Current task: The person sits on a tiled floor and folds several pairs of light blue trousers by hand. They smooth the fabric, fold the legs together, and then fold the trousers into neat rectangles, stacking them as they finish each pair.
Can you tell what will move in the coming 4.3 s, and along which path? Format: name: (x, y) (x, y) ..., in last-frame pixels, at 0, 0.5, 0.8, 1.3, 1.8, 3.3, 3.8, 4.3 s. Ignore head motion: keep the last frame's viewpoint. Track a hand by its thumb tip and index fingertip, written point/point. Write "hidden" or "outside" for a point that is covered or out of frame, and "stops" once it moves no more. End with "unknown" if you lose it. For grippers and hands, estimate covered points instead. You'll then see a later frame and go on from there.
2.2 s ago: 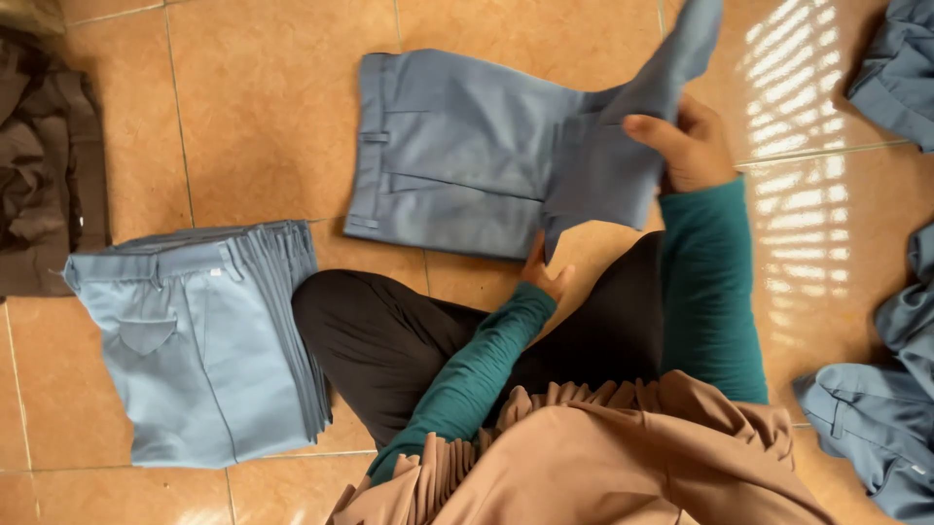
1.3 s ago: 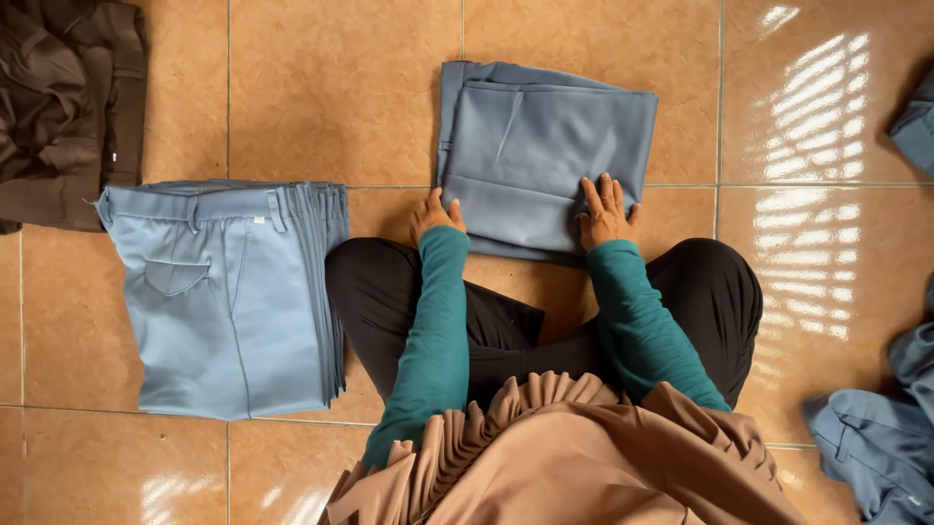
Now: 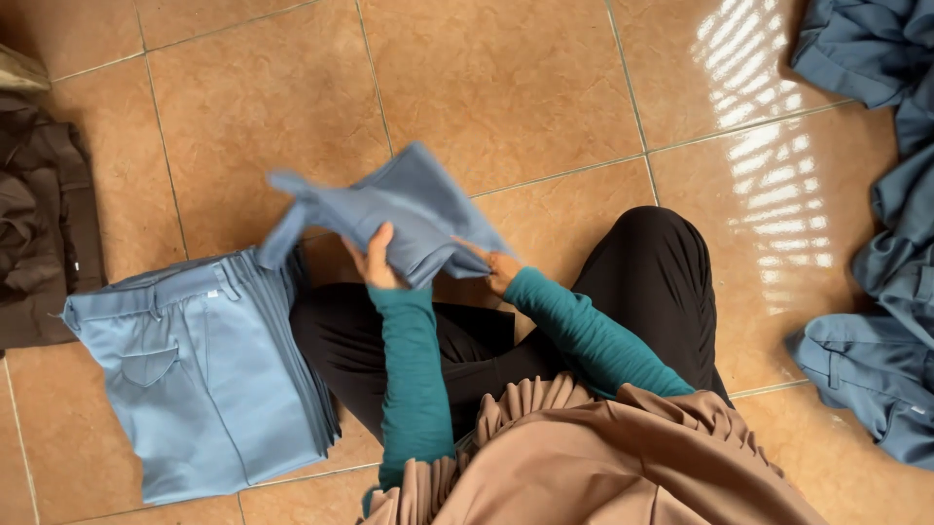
light blue trousers: (401, 216) (459, 184) (455, 185) (403, 228) (128, 393) (191, 383) stops
left hand: (388, 212)/(354, 202) (427, 237)/(400, 242) (453, 233)/(442, 255) (326, 272)/(309, 247) (183, 477)/(158, 481) (278, 337)/(230, 334) (382, 258)/(348, 234) (442, 222)/(414, 191)
right hand: (474, 268)/(462, 236) (490, 224)/(501, 235) (496, 217)/(497, 224) (492, 125)/(485, 118) (205, 269)/(209, 226) (262, 318)/(218, 290) (392, 235)/(381, 194) (457, 210)/(459, 165)

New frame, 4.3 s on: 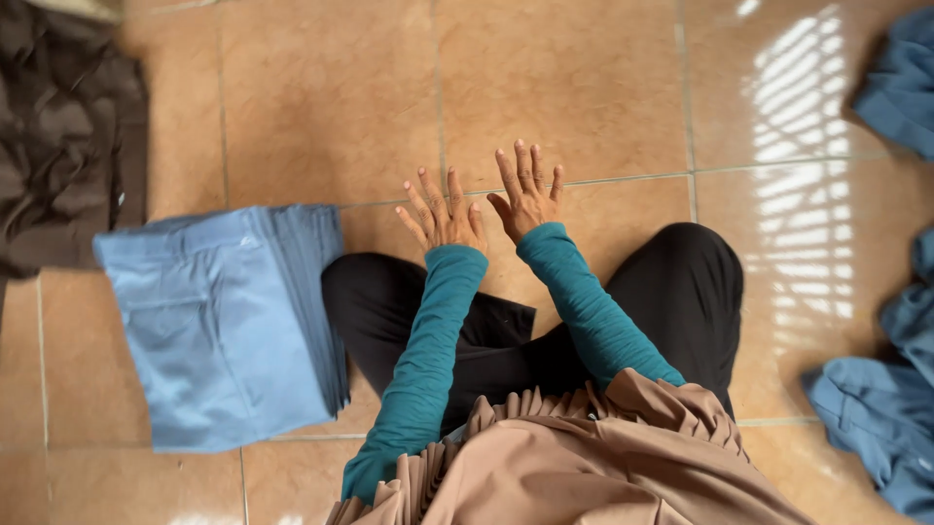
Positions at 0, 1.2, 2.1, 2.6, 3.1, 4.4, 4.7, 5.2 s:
light blue trousers: hidden outside outside outside (915, 287) (880, 252) (847, 237) (763, 211)
left hand: (474, 205)/(453, 170) (790, 322)/(793, 304) (807, 252)/(816, 214) (792, 304)/(826, 308) (720, 234)/(700, 237) (664, 187)/(642, 180) (618, 164)/(613, 131) (494, 114)/(488, 93)
right hand: (490, 197)/(499, 153) (931, 369)/outside (848, 307)/(896, 279) outside/(929, 345) outside/(922, 229) (732, 250)/(707, 236) (737, 240)/(731, 248) (644, 199)/(653, 205)

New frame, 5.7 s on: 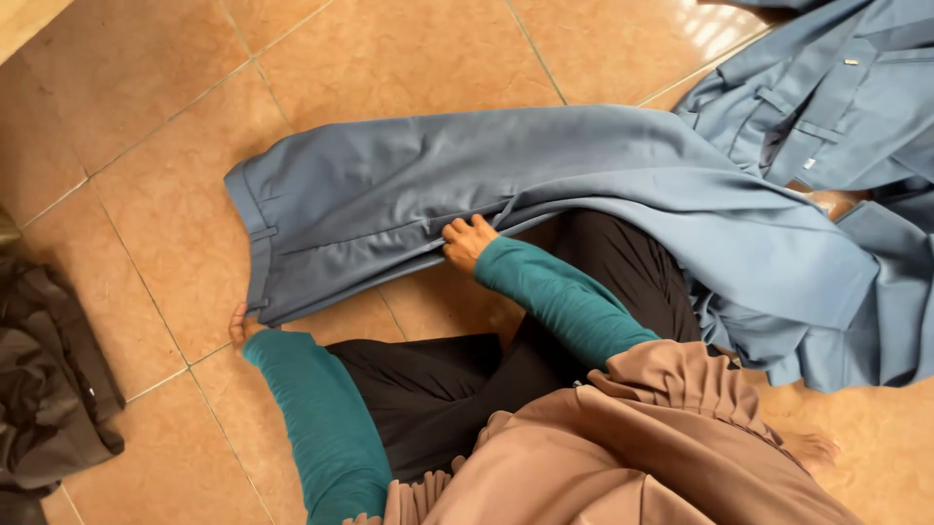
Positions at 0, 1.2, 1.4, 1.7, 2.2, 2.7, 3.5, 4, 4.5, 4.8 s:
light blue trousers: (540, 182) (386, 213) (378, 210) (372, 210) (376, 203) (373, 197) (383, 206) (394, 212) (390, 208) (407, 206)
left hand: (255, 311)/(238, 298) (199, 328)/(239, 327) (288, 299)/(255, 321) (398, 249)/(385, 227) (394, 241)/(391, 231) (337, 227)/(334, 217) (383, 262)/(382, 252) (404, 279)/(404, 270) (404, 280)/(407, 268) (429, 279)/(416, 261)
right hand: (448, 244)/(450, 250) (475, 235)/(470, 236) (484, 194)/(476, 197) (557, 86)/(561, 80) (526, 124)/(519, 102) (504, 54)/(506, 46) (552, 123)/(541, 94) (560, 159)/(587, 131) (560, 120)/(573, 107) (566, 120)/(570, 99)

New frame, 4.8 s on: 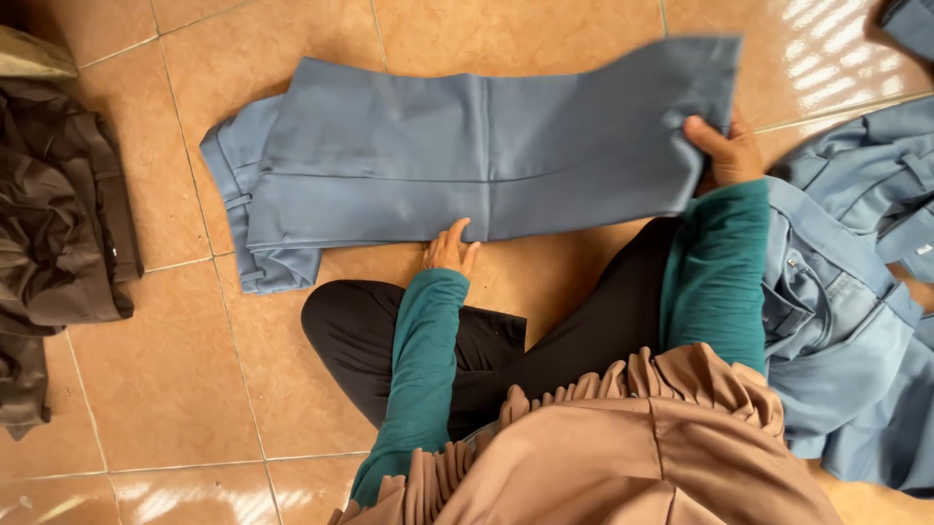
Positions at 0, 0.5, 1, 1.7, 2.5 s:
light blue trousers: (479, 160) (522, 145) (434, 171) (429, 176) (486, 171)
left hand: (475, 243)/(466, 220) (503, 222)/(505, 209) (411, 183)/(438, 191) (448, 232)/(433, 207) (599, 278)/(590, 272)
right hand: (686, 120)/(697, 97) (807, 70)/(825, 32) (497, 169)/(502, 104) (604, 155)/(616, 123) (446, 183)/(446, 132)

